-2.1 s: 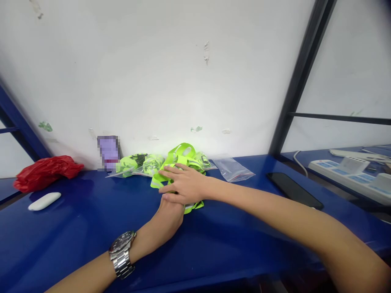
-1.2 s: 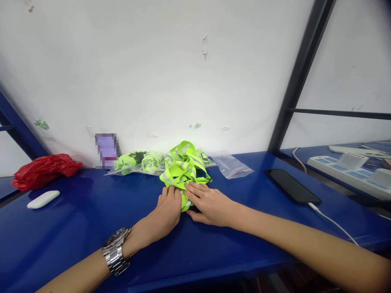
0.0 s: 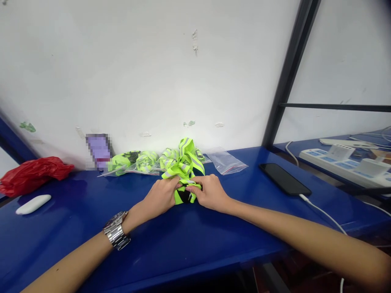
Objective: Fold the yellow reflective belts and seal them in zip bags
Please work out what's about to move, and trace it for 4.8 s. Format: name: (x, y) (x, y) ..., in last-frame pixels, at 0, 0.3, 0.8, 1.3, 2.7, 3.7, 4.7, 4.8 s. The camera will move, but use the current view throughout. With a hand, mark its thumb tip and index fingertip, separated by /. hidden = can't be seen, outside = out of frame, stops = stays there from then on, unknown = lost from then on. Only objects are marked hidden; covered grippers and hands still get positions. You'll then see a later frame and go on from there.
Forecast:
yellow reflective belt: (184, 169) (184, 171) (186, 167) (187, 169) (184, 179) (185, 178) (183, 182) (183, 182)
left hand: (175, 185)/(178, 190) (177, 188)/(183, 190) (176, 187)/(183, 188) (181, 202)/(184, 186) (184, 183)/(169, 192) (166, 196)/(166, 199) (173, 194)/(176, 197) (174, 193)/(173, 198)
right hand: (188, 186)/(193, 192) (186, 189)/(187, 183) (185, 202)/(184, 188) (189, 198)/(188, 191) (183, 209)/(186, 190) (186, 199)/(186, 182) (183, 204)/(184, 184) (182, 202)/(186, 185)

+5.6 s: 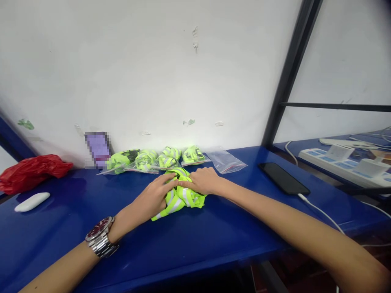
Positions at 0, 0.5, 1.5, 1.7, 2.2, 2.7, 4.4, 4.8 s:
yellow reflective belt: (181, 194) (181, 195) (178, 190) (182, 190) (183, 192) (190, 190) (185, 193) (182, 180)
left hand: (165, 190)/(180, 182) (181, 212)/(180, 187) (181, 186)/(176, 184) (179, 186)/(178, 167) (185, 210)/(182, 168) (174, 185)/(185, 175) (174, 185)/(185, 173) (168, 188)/(180, 177)
right hand: (178, 183)/(194, 184) (180, 182)/(185, 178) (186, 183)/(187, 180) (182, 177)/(190, 182) (184, 171)/(189, 177) (182, 172)/(186, 186) (180, 182)/(181, 187) (179, 182)/(184, 162)

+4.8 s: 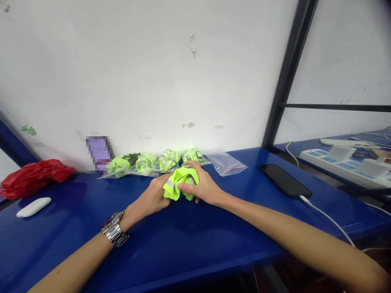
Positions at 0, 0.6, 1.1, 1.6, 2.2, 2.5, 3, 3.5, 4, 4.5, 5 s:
yellow reflective belt: (181, 183) (181, 182) (184, 179) (179, 178) (181, 187) (181, 192) (184, 184) (188, 184) (189, 187) (189, 186) (186, 185)
left hand: (167, 192)/(179, 180) (186, 195)/(184, 185) (200, 199)/(194, 175) (186, 192)/(183, 187) (181, 197)/(182, 188) (182, 205)/(178, 187) (186, 200)/(179, 163) (181, 193)/(186, 173) (179, 193)/(192, 177) (174, 194)/(180, 167) (173, 189)/(182, 176)
right hand: (178, 186)/(183, 165) (176, 208)/(181, 168) unknown

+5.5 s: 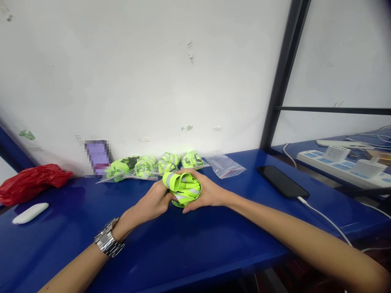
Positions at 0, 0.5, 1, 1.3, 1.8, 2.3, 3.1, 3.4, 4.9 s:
yellow reflective belt: (183, 188) (187, 189) (188, 190) (188, 191) (190, 189) (198, 177) (215, 154) (207, 161) (191, 192)
clear zip bag: (225, 166) (225, 166) (225, 166) (225, 166) (225, 166) (225, 166) (204, 208) (159, 211) (145, 196)
left hand: (171, 193)/(179, 189) (175, 191)/(183, 173) (187, 211)/(189, 179) (181, 202)/(188, 182) (186, 201)/(185, 170) (184, 190)/(169, 158) (249, 251)/(237, 231) (196, 221)/(185, 221) (181, 206)/(177, 171)
right hand: (186, 218)/(177, 174) (185, 206)/(182, 180) (186, 201)/(185, 184) (190, 196)/(181, 180) (185, 187)/(187, 174) (193, 172)/(198, 164) (215, 147)/(222, 143) (205, 158)/(211, 150) (183, 190)/(180, 178)

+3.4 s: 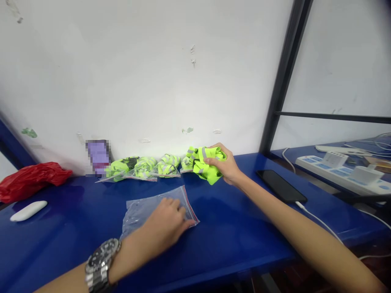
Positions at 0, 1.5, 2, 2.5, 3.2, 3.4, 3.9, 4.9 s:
yellow reflective belt: (206, 164) (190, 193) (192, 196) (190, 195) (192, 191) stops
clear zip bag: (158, 212) (143, 196) (142, 196) (149, 191) (155, 190) (156, 190) (150, 191) (160, 173)
left hand: (194, 223)/(183, 222) (180, 207)/(177, 173) (182, 210)/(184, 179) (176, 203)/(172, 201) (181, 198)/(178, 204) (179, 192)/(176, 202) (179, 191)/(168, 201) (182, 191)/(183, 198)
right hand: (205, 160)/(210, 153) (181, 191)/(179, 179) (186, 188)/(184, 178) (185, 186)/(185, 178) (187, 182)/(188, 173) (186, 183)/(188, 174) (180, 190)/(185, 177) (185, 188)/(178, 184)

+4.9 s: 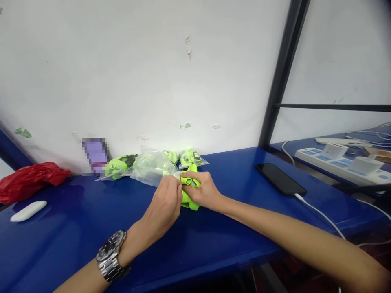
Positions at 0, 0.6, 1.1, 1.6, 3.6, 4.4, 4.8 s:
yellow reflective belt: (189, 187) (190, 186) (186, 184) (186, 182) hidden (183, 183) (184, 181)
clear zip bag: (155, 169) (161, 173) (160, 167) (158, 178) (164, 181) (163, 170) (163, 174)
left hand: (180, 187)/(181, 194) (178, 190)/(176, 194) (172, 188)/(174, 191) (183, 198)/(184, 203) (182, 197)/(183, 205) (173, 190)/(172, 198) (180, 197)/(179, 203)
right hand: (183, 184)/(176, 180) (186, 171)/(186, 169) (180, 185)/(185, 167) (183, 176)/(187, 166) unknown

